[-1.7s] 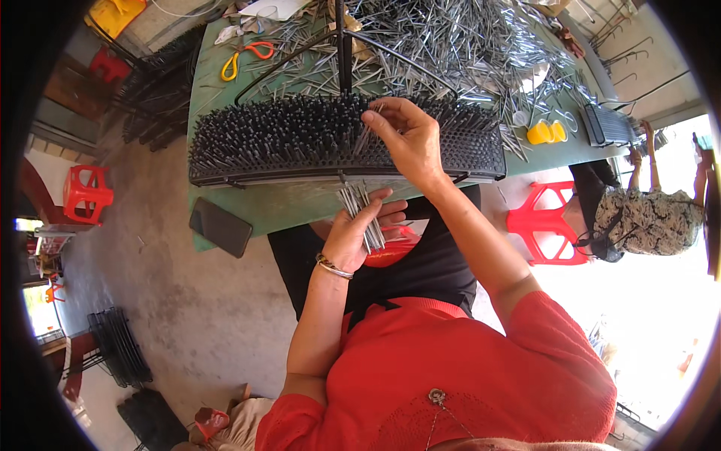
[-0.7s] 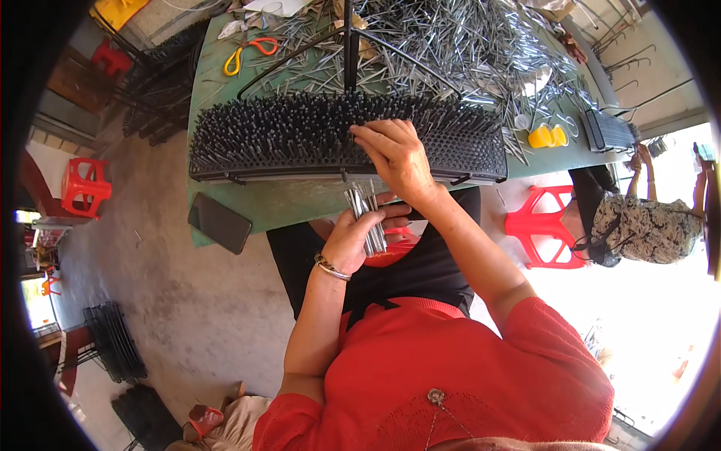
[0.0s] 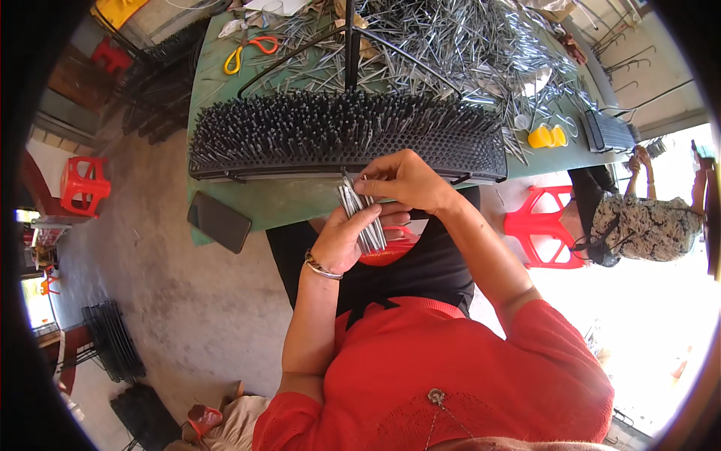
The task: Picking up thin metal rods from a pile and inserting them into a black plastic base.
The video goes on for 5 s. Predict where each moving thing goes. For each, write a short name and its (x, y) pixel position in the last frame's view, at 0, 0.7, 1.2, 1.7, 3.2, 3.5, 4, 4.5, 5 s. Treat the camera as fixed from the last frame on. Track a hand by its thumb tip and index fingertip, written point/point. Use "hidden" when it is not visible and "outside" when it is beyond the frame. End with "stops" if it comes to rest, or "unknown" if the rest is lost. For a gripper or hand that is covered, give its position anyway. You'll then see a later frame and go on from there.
bundle of thin metal rods: (363, 216) (358, 219) (364, 217) (362, 217) (387, 204) (387, 204) (394, 201) (391, 203) (393, 209)
left hand: (373, 204)/(388, 191) (368, 209)/(378, 198) (373, 207)/(385, 194) (372, 207)/(384, 195) (401, 195)/(413, 190) (401, 194)/(414, 191) (406, 186)/(421, 182) (405, 186)/(419, 184) (407, 193)/(420, 191)
right hand: (362, 186)/(362, 182) (359, 124)/(362, 112) (346, 144)/(339, 129) (345, 149)/(326, 136) (398, 118)/(401, 104) (393, 130)/(391, 116) (397, 165)/(396, 164) (435, 103)/(433, 100) (426, 110)/(427, 101)

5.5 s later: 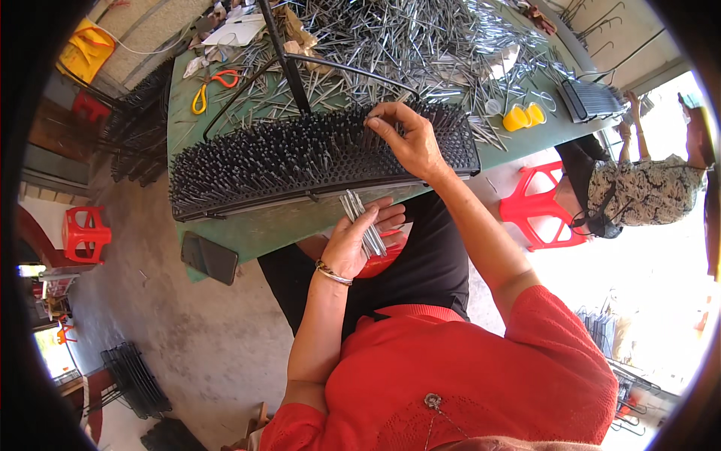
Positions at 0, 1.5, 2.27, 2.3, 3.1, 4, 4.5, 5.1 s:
bundle of thin metal rods: hidden (369, 218) (375, 215) (376, 213) (372, 210) (379, 209) stops
few thin metal rods: hidden (382, 201) (397, 119) (393, 117) (372, 128) hidden hidden hidden
right hand: (373, 124)/(374, 115) (378, 172)/(375, 173) (405, 102)/(401, 94) (403, 98)/(399, 88) (378, 127)/(373, 111) (383, 178)/(385, 176) (402, 116)/(404, 110) (387, 125)/(394, 116)

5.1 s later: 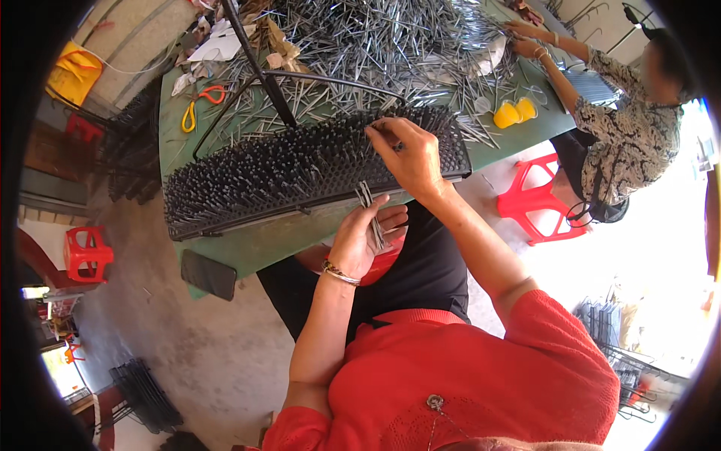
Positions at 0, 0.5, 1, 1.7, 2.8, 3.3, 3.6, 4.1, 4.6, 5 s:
bundle of thin metal rods: (372, 215) (373, 217) (382, 214) (381, 218) hidden (387, 219) (397, 220) hidden hidden hidden
few thin metal rods: hidden hidden (387, 199) (390, 135) (376, 134) hidden hidden hidden hidden hidden
right hand: (372, 134)/(379, 124) (367, 144)/(366, 133) (384, 181)/(384, 181) (397, 120)/(394, 113) (385, 131)/(381, 122) (381, 139)/(370, 127) (393, 180)/(388, 168) (413, 114)/(413, 104) (416, 137)/(415, 121) (442, 90)/(441, 84)

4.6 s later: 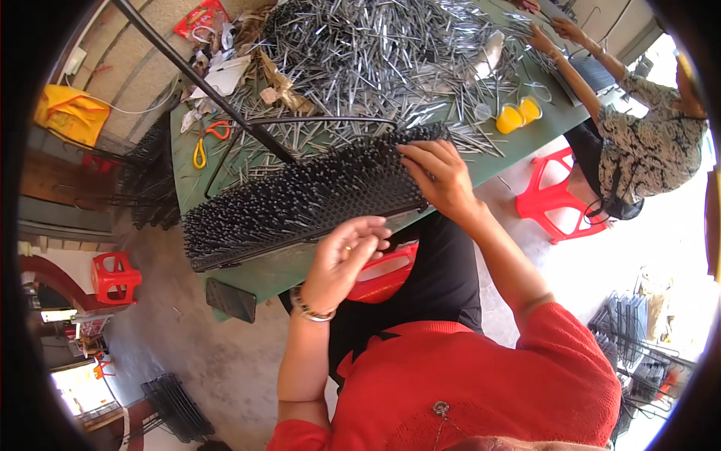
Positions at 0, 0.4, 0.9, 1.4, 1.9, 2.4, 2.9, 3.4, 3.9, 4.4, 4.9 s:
bundle of thin metal rods: hidden hidden hidden hidden hidden hidden (268, 142) (275, 136) (234, 110) (250, 94) (179, 99)
left hand: (369, 236)/(378, 221) (194, 132)/(202, 124) (260, 120)/(257, 120) (265, 171)/(258, 138) (270, 158)/(257, 135) (274, 139)/(270, 114) (283, 165)/(265, 137) (268, 150)/(262, 143) (250, 112)/(249, 108) (258, 88)/(262, 92) (167, 74)/(175, 72)
right hand: (410, 162)/(407, 147) (438, 105)/(438, 98) (401, 128)/(386, 114) (373, 139)/(340, 127) (279, 135)/(275, 124) (325, 158)/(289, 156) (285, 142)/(270, 135) (340, 87)/(340, 80) (407, 76)/(406, 71) (405, 95)/(404, 90) (373, 147)/(367, 138)

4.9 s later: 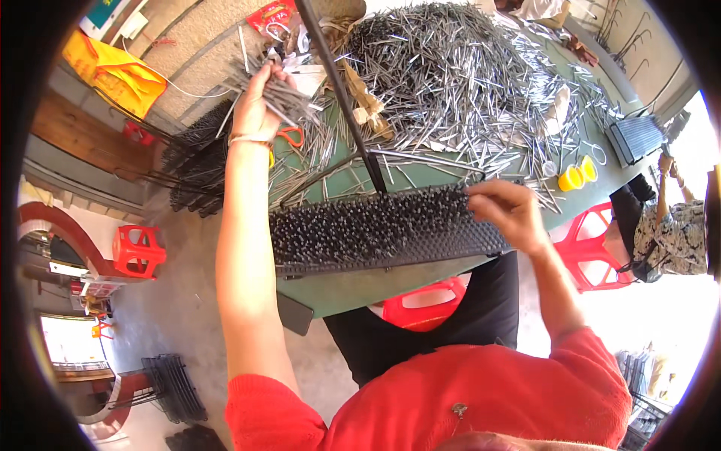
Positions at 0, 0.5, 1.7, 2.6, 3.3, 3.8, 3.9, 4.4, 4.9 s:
bundle of thin metal rods: (274, 98) (406, 275) (459, 296) (452, 293) (450, 293) (450, 294) (450, 294) (450, 298) (427, 306)
left hand: (264, 67)/(273, 68) (420, 266)/(424, 254) (472, 287)/(474, 282) (466, 289)/(469, 275) (465, 289)/(467, 282) (465, 294)/(467, 289) (465, 295)/(467, 289) (465, 296)/(466, 290) (436, 301)/(442, 280)
right hand: (477, 199)/(470, 189) (417, 215)/(410, 201) (491, 200)/(487, 195) (476, 201)/(478, 195) (469, 213)/(462, 197) (479, 213)/(461, 193) (476, 216)/(460, 197) (457, 221)/(452, 208) (423, 215)/(421, 204)

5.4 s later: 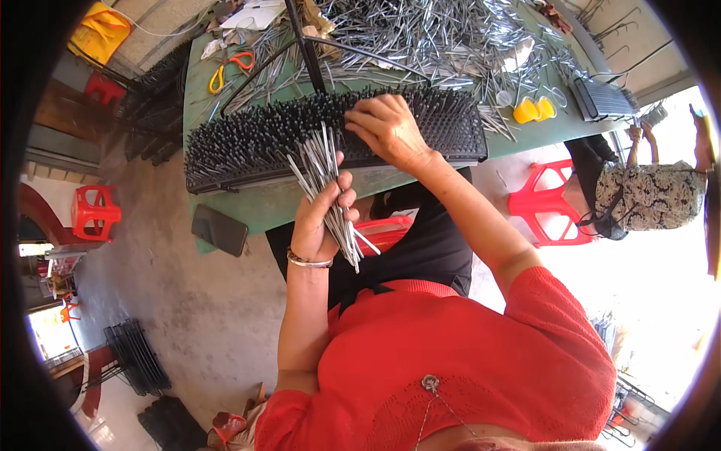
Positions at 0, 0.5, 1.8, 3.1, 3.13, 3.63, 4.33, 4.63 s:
bundle of thin metal rods: (330, 197) (326, 181) (357, 203) (373, 209) stops
pair of thin metal rods: hidden hidden hidden (385, 138) (385, 134) (379, 117) (380, 118) hidden
left hand: (331, 185)/(338, 156) (311, 154)/(323, 132) (369, 193)/(369, 181) (388, 197)/(389, 186) (387, 196)/(389, 185) (384, 190)/(387, 183) (385, 193)/(387, 180) (385, 195)/(388, 188)
right hand: (358, 124)/(351, 110) (379, 229)/(372, 214) (367, 114)/(368, 100) (388, 116)/(387, 123) (390, 109)/(389, 115) (386, 106)/(383, 99) (387, 113)/(391, 94) (377, 125)/(371, 107)

